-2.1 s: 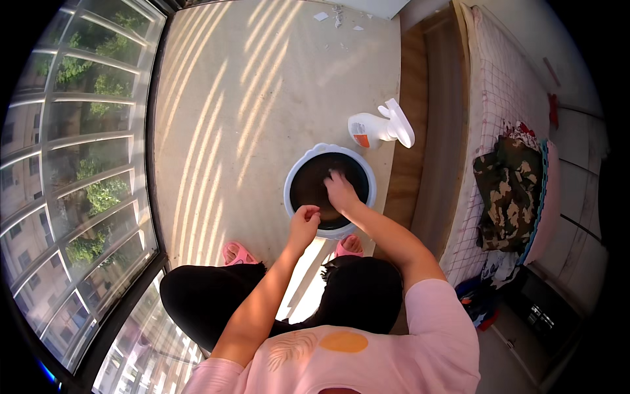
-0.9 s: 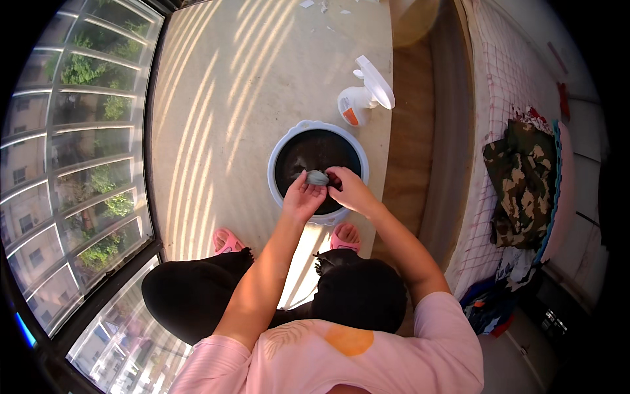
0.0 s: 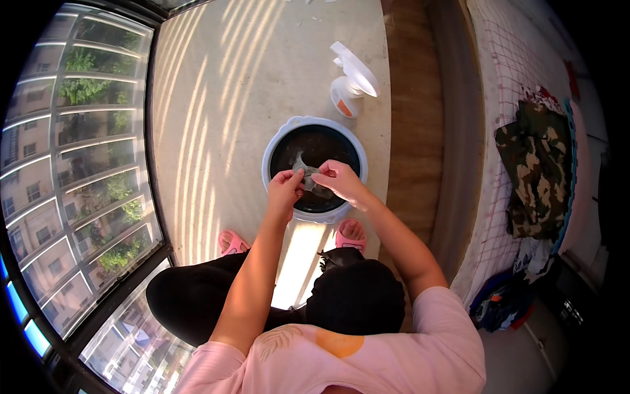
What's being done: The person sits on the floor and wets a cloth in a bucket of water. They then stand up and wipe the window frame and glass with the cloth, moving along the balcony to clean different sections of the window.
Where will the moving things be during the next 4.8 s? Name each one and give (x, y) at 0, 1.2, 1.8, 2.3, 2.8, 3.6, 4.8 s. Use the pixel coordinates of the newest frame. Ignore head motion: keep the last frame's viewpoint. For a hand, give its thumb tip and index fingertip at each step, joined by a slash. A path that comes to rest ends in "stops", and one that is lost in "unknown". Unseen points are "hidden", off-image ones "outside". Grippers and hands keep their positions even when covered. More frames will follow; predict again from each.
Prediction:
left hand: (301, 170)/(302, 173) (317, 188)/(313, 186) (297, 163)/(298, 162) (303, 164)/(305, 167) (295, 165)/(294, 162) (297, 150)/(308, 155) (306, 168)/(306, 171)
right hand: (312, 176)/(318, 177) (320, 196)/(314, 167) (320, 168)/(320, 159) (294, 164)/(302, 166) (327, 171)/(321, 157) (292, 187)/(298, 177) (316, 162)/(321, 164)

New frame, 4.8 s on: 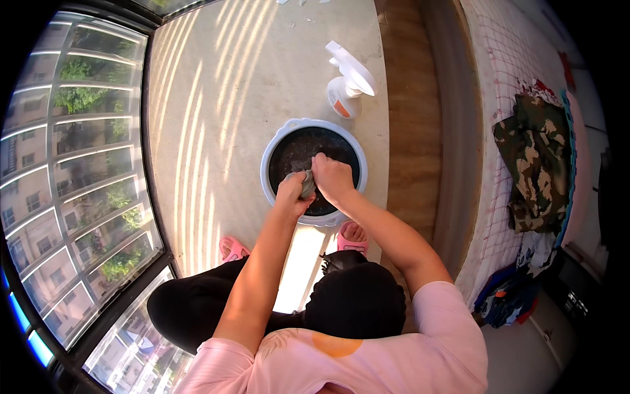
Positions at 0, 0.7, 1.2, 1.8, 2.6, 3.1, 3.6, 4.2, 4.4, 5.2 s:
small grey cloth: (307, 184) (315, 165) (324, 187) (314, 175) (301, 160) (210, 212) hidden hidden hidden hidden
left hand: (305, 171)/(305, 174) (318, 171)/(310, 166) (338, 198)/(314, 178) (301, 158)/(298, 177) (303, 165)/(296, 161) (207, 238)/(224, 215) unknown
right hand: (315, 164)/(321, 166) (327, 159)/(313, 163) (305, 208)/(308, 208) (295, 174)/(303, 174) (309, 167)/(307, 157) (213, 197)/(225, 180) unknown

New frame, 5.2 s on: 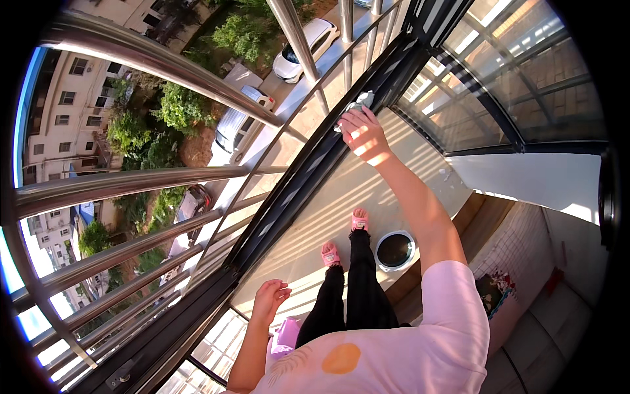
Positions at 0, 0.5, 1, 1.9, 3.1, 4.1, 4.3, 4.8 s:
small grey cloth: (358, 106) (396, 59) (407, 42) (410, 44) (408, 52) (273, 227) (252, 236) (304, 178)
left hand: (277, 283)/(280, 281) (297, 256)/(299, 256) (303, 238)/(306, 239) (306, 235)/(309, 236) (303, 247)/(306, 246) (278, 311)/(282, 308) (273, 316)/(277, 313) (280, 304)/(284, 302)
right hand: (345, 128)/(342, 123) (385, 77)/(384, 72) (400, 52)/(400, 46) (399, 54)/(402, 47) (393, 62)/(399, 56) (255, 246)/(256, 243) (257, 235)/(257, 235) (293, 225)/(287, 213)

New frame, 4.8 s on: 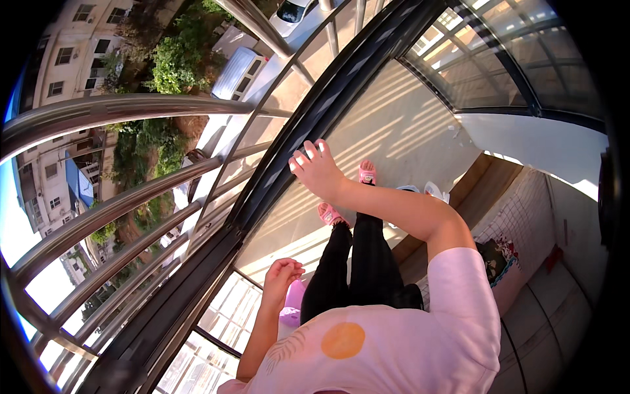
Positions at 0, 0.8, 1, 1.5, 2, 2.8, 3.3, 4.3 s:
small grey cloth: (315, 119) (402, 34) (419, 31) (427, 5) (387, 57) (299, 167) (255, 227) (351, 159)
left hand: (289, 265)/(293, 262) (319, 209)/(323, 208) (318, 203)/(321, 202) (329, 195)/(333, 194) (320, 218)/(324, 217) (285, 280)/(289, 278) (276, 270)/(274, 263) (312, 162)/(312, 159)
right hand: (301, 174)/(294, 161) (408, 39)/(402, 30) (428, 15)/(425, 6) (424, 13)/(424, 6) (375, 65)/(374, 62) (259, 213)/(259, 213) (260, 228)/(259, 224) (370, 146)/(365, 143)

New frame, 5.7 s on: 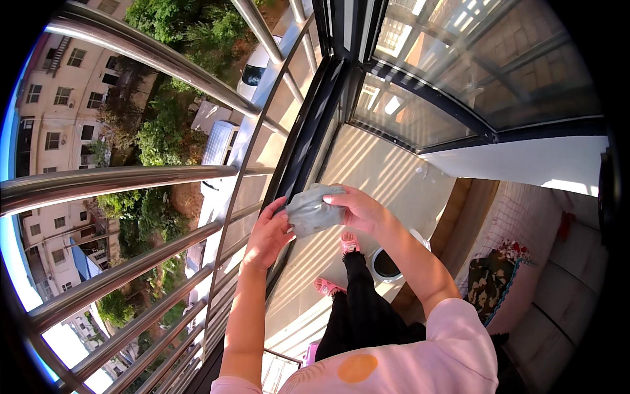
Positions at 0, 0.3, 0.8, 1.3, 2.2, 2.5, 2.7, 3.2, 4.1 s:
small grey cloth: (314, 209) (323, 67) (329, 72) (320, 72) (338, 72) (329, 65) stops
left hand: (286, 217)/(286, 200) (285, 238)/(289, 231) (297, 218)/(300, 211) (318, 111)/(315, 102) (334, 92)/(334, 72) (346, 82)/(336, 64) (344, 77)/(335, 66) (342, 82)/(336, 73) (338, 93)/(335, 89)
right hand: (329, 195)/(318, 190) (325, 84)/(320, 71) (319, 90)/(318, 87) (322, 76)/(321, 72) (357, 88)/(352, 75) (410, 93)/(402, 86) (412, 96)/(405, 90) (413, 101)/(409, 96) (414, 103)/(410, 99)

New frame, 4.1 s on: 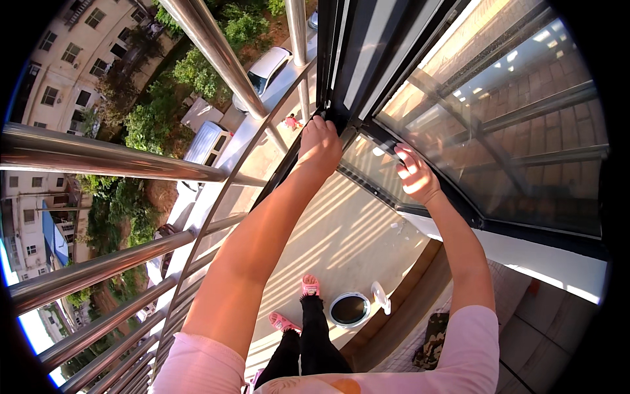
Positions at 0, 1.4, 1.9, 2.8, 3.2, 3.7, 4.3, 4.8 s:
small grey cloth: (318, 115) (312, 130) (311, 135) (303, 153) (290, 171) (294, 163) (294, 153) (324, 137)
left hand: (325, 148)/(322, 143) (336, 142)/(333, 131) (332, 147)/(331, 134) (307, 174)/(305, 162) (290, 204)/(296, 178) (298, 183)/(299, 170) (311, 141)/(312, 136) (308, 154)/(310, 135)

